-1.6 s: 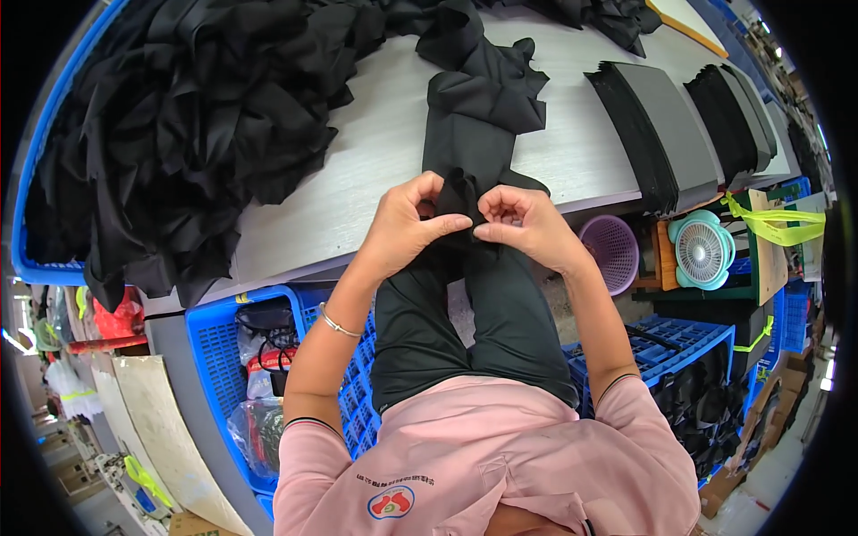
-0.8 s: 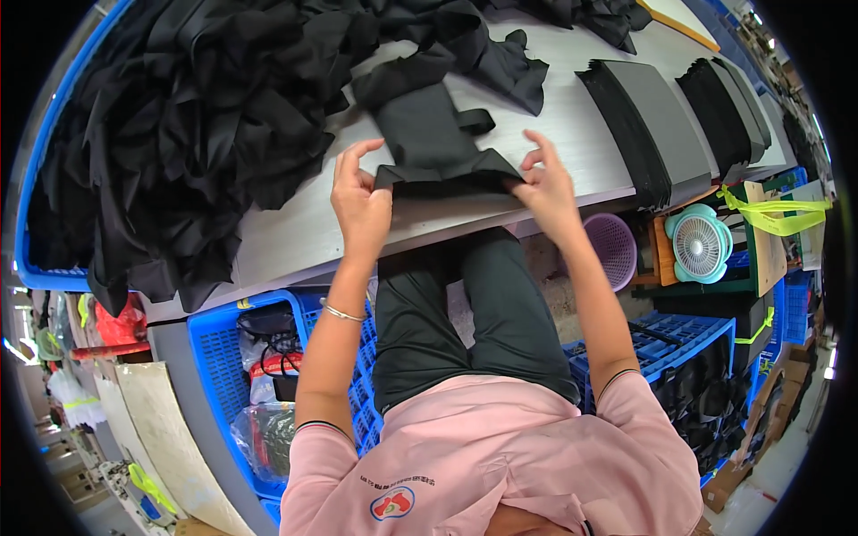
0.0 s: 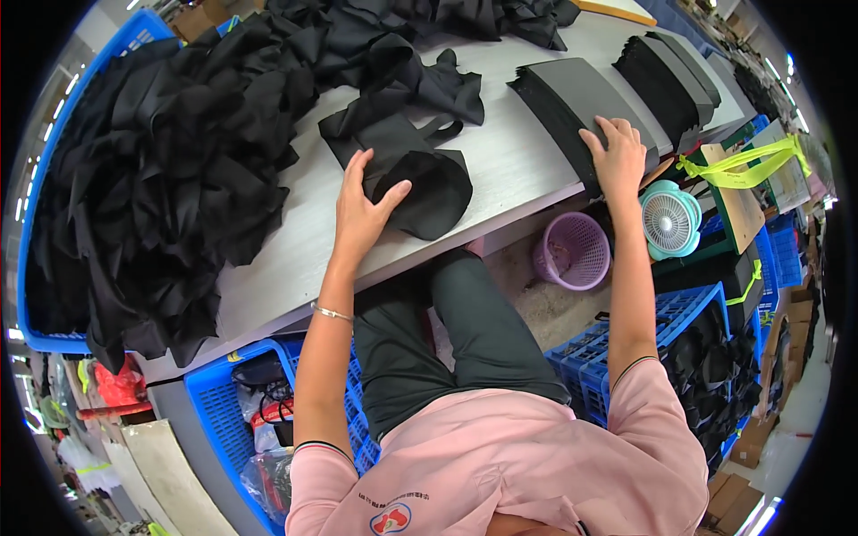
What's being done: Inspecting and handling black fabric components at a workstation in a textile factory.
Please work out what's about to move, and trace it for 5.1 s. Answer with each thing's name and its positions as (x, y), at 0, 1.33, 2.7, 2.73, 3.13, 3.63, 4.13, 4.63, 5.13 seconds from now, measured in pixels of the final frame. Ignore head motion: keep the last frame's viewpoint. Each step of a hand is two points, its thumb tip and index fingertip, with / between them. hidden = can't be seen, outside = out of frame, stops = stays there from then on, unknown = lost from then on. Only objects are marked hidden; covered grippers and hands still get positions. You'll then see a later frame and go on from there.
black fabric sleeve with loop handle: (399, 158) (392, 164) (451, 192) (454, 196) (466, 192) (459, 201) (460, 199) (440, 189) (445, 186)
gray and black stiffener panel: (597, 107) (483, 283) hidden hidden (478, 301) (477, 311) hidden hidden hidden
left hand: (403, 182)/(371, 155) (496, 292)/(520, 291) (455, 300)/(463, 269) (450, 307)/(442, 266) (458, 291)/(430, 247) (465, 296)/(451, 254) (453, 303)/(423, 256) (424, 285)/(432, 276) (462, 284)/(462, 267)
right hand: (582, 132)/(601, 118) (521, 319)/(525, 322) (464, 245)/(465, 226) (468, 240)/(470, 219) (493, 227)/(481, 213) (494, 238)/(477, 230) (488, 235)/(471, 230) (446, 267)/(441, 249) (435, 268)/(430, 245)

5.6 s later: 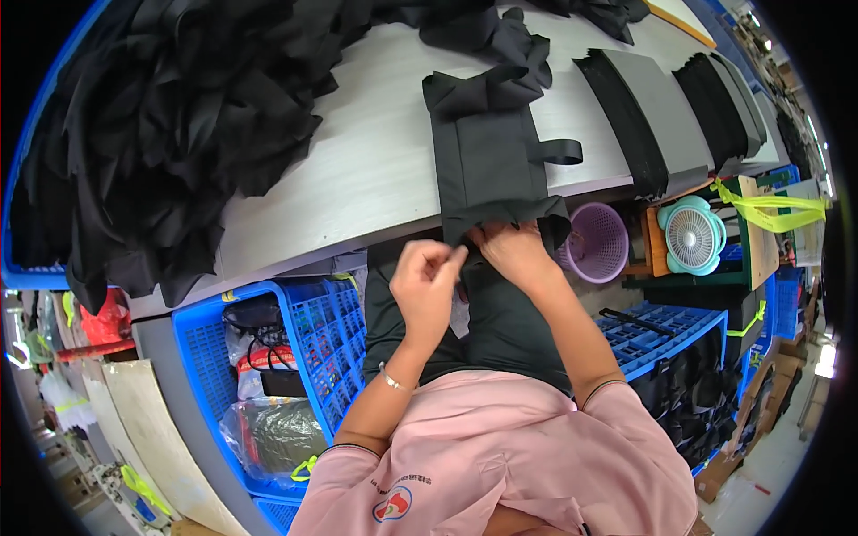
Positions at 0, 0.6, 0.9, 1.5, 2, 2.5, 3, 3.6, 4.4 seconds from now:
black fabric sleeve with loop handle: (491, 158) (493, 261) (498, 305) (491, 255) (679, 400) hidden hidden hidden hidden
black fabric sleeve with loop handle: (496, 38) (496, 38) (496, 38) (496, 38) (496, 38) (496, 38) (496, 38) (462, 106) (516, 145)
left hand: (460, 254)/(451, 252) (455, 257)/(463, 240) (465, 285)/(472, 263) (478, 246)/(471, 227) (636, 448)/(650, 423) unknown
right hand: (476, 235)/(477, 224) (568, 264)/(566, 259) (537, 298)/(527, 288) (576, 342)/(600, 293) (641, 435)/(643, 427) (668, 439)/(678, 448) (568, 162)/(580, 132) (528, 130)/(513, 115) (510, 184)/(506, 167)

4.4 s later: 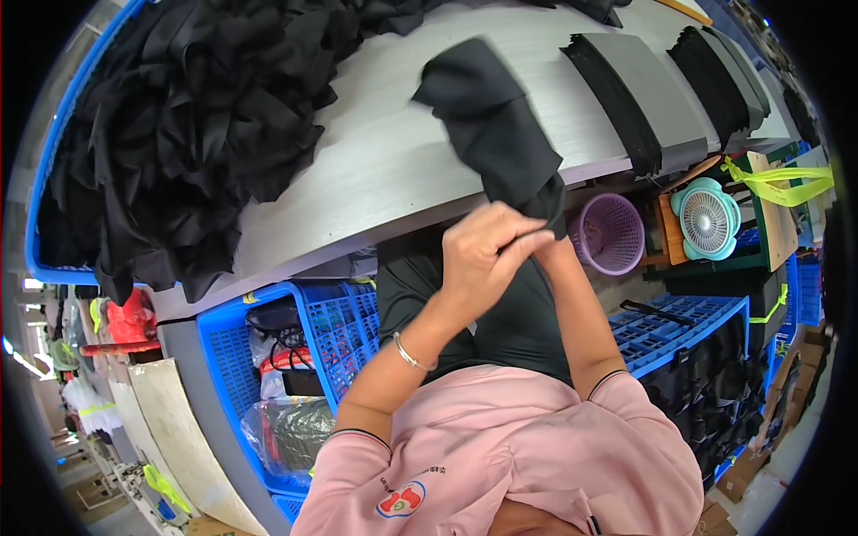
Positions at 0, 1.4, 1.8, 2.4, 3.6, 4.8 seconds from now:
black fabric sleeve with loop handle: (496, 134) (560, 214) (508, 205) (468, 248) (451, 313) (477, 302)
left hand: (542, 239)/(537, 231) (529, 290)/(534, 264) (458, 178)/(473, 173) (438, 183)/(440, 185) (460, 202)/(468, 178) unknown
right hand: (505, 175)/(501, 159) (522, 124)/(527, 114) (485, 179)/(478, 160) (526, 259)/(555, 218) (449, 337)/(442, 321) (544, 210)/(528, 194)

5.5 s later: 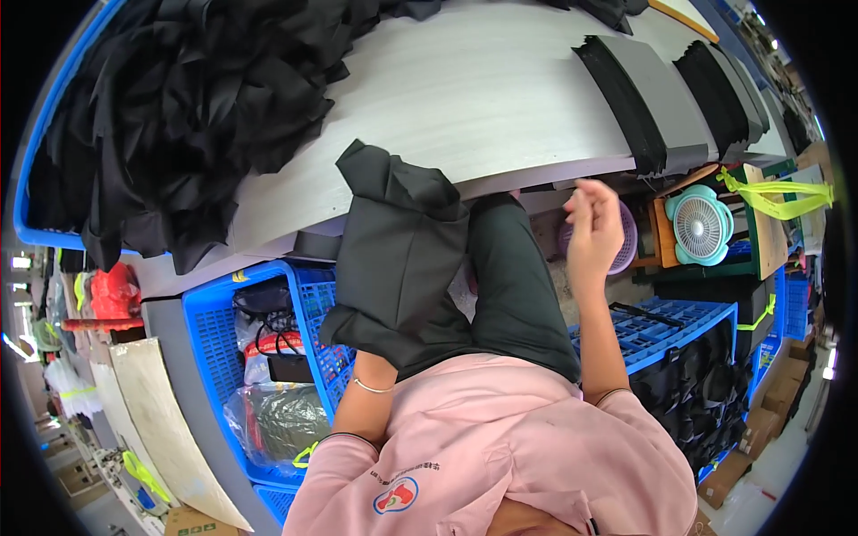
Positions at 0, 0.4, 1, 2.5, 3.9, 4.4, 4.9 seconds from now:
black fabric sleeve with loop handle: (455, 268) (438, 261) (421, 255) (501, 99) (478, 105) (481, 96) (498, 94)
right hand: (571, 194)/(574, 184) (475, 232)/(491, 223) (496, 255)/(505, 248) (482, 163)/(488, 156) (534, 149)/(538, 144) (498, 170)/(515, 167) (576, 148)/(595, 141)

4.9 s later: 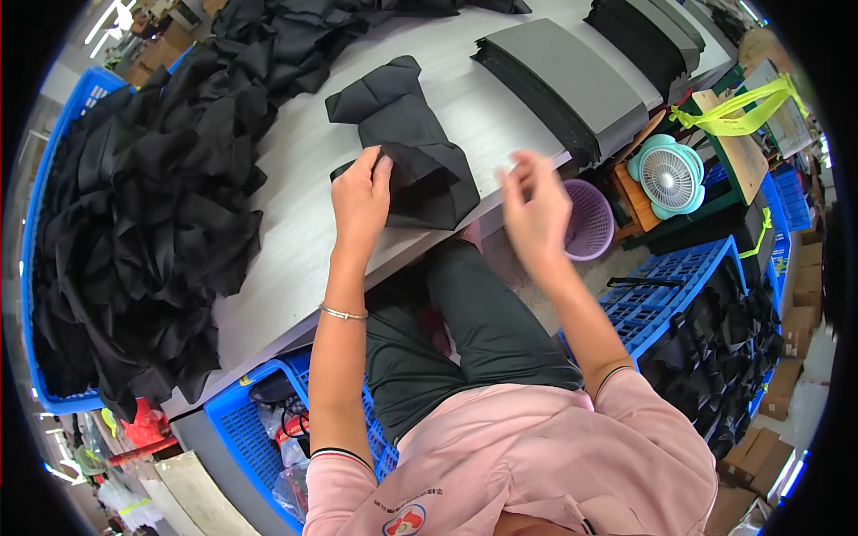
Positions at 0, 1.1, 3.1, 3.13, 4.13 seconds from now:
black fabric sleeve with loop handle: (406, 145) (411, 143) (479, 174) (480, 173) (469, 182)
gray and black stiffener panel: (574, 74) (518, 219) (507, 269) (507, 270) hidden
left hand: (389, 163)/(382, 147) (488, 277)/(524, 277) (480, 306)/(489, 276) (470, 307)/(466, 270) (474, 330)/(471, 324)
right hand: (499, 173)/(517, 157) (512, 290)/(519, 279) (495, 208)/(492, 192) (500, 204)/(494, 190) (502, 186)/(488, 175)

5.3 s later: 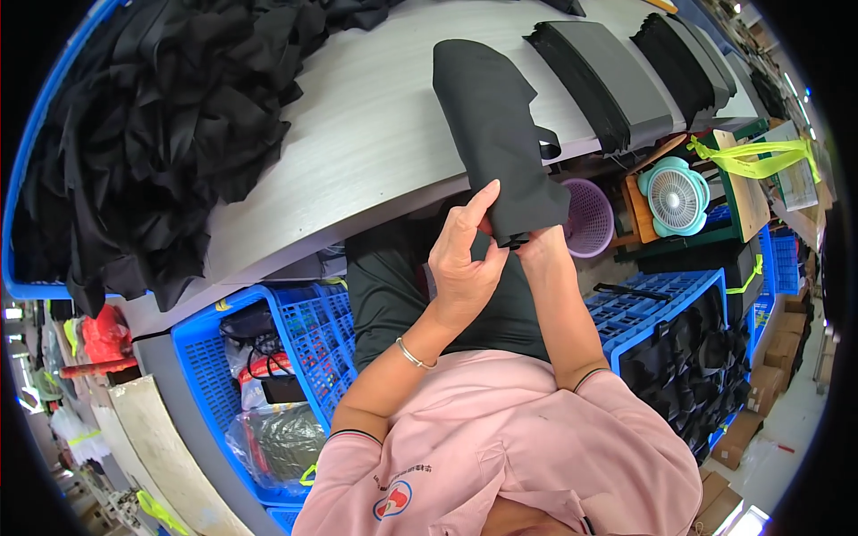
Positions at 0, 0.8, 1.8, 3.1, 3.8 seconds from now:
black fabric sleeve with loop handle: (499, 141) (504, 129) (485, 119) (441, 220) (462, 254)
left hand: (496, 233)/(491, 184) (456, 229)/(445, 181) (454, 224)/(458, 204) (410, 221)/(410, 209) (433, 239)/(433, 222)
right hand: (517, 165)/(501, 158) (492, 173)/(495, 156) (455, 210)/(456, 186) (467, 311)/(466, 308) (491, 229)/(489, 231)

